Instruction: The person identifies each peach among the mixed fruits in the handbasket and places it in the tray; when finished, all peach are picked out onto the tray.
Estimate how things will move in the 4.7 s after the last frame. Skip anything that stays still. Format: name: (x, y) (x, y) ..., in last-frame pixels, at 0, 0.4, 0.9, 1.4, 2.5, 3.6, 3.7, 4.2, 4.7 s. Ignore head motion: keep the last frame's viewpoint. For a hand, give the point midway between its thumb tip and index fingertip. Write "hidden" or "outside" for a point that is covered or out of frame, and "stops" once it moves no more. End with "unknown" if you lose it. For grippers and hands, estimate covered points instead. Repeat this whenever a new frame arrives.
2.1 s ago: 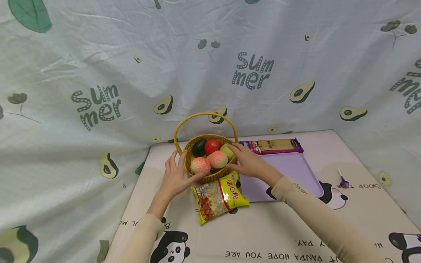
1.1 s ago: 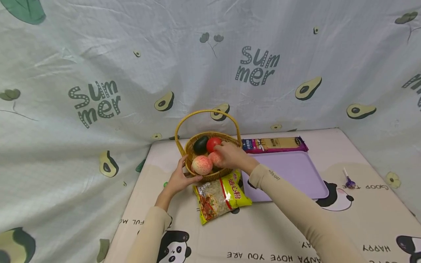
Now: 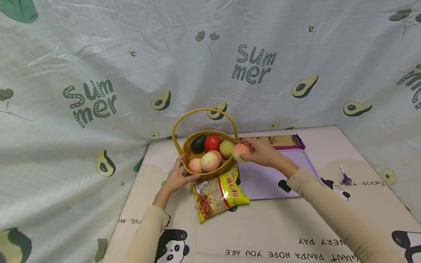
pink and yellow peach: (241, 152) (250, 172) (252, 186) stops
pink and yellow peach: (210, 162) (210, 162) (210, 162) (210, 162) (210, 162) (197, 160) (197, 160) (198, 160) (210, 152)
right hand: (237, 151) (246, 172) (248, 186) (247, 184) (230, 158) (200, 164) (200, 164) (201, 162) (213, 153)

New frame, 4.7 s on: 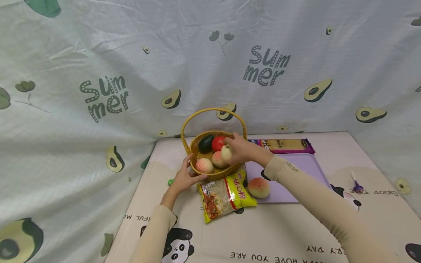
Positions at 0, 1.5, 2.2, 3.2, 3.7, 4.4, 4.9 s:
pink and yellow peach: (228, 153) (279, 186) (279, 187) (279, 191) (281, 190) (280, 189) (280, 186)
right hand: (222, 153) (273, 187) (273, 189) (272, 192) (273, 192) (272, 189) (272, 186)

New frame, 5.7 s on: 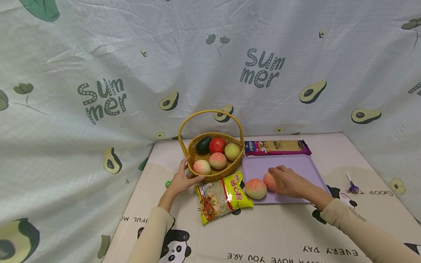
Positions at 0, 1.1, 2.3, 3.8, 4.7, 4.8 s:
pink and yellow peach: (201, 168) (201, 168) (198, 167) (286, 163) (289, 184) (289, 184)
right hand: (269, 182) (242, 160) (194, 168) (281, 165) (284, 185) (284, 185)

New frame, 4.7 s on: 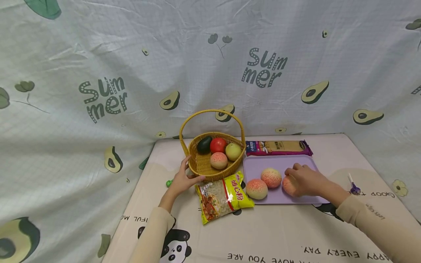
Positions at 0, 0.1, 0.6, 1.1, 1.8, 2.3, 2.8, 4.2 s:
pink and yellow peach: (218, 161) (218, 161) (218, 161) (218, 161) (218, 161) (218, 161) (217, 161) (237, 146)
right hand: (285, 186) (285, 186) (284, 187) (284, 187) (229, 155) (204, 156) (209, 160) (233, 145)

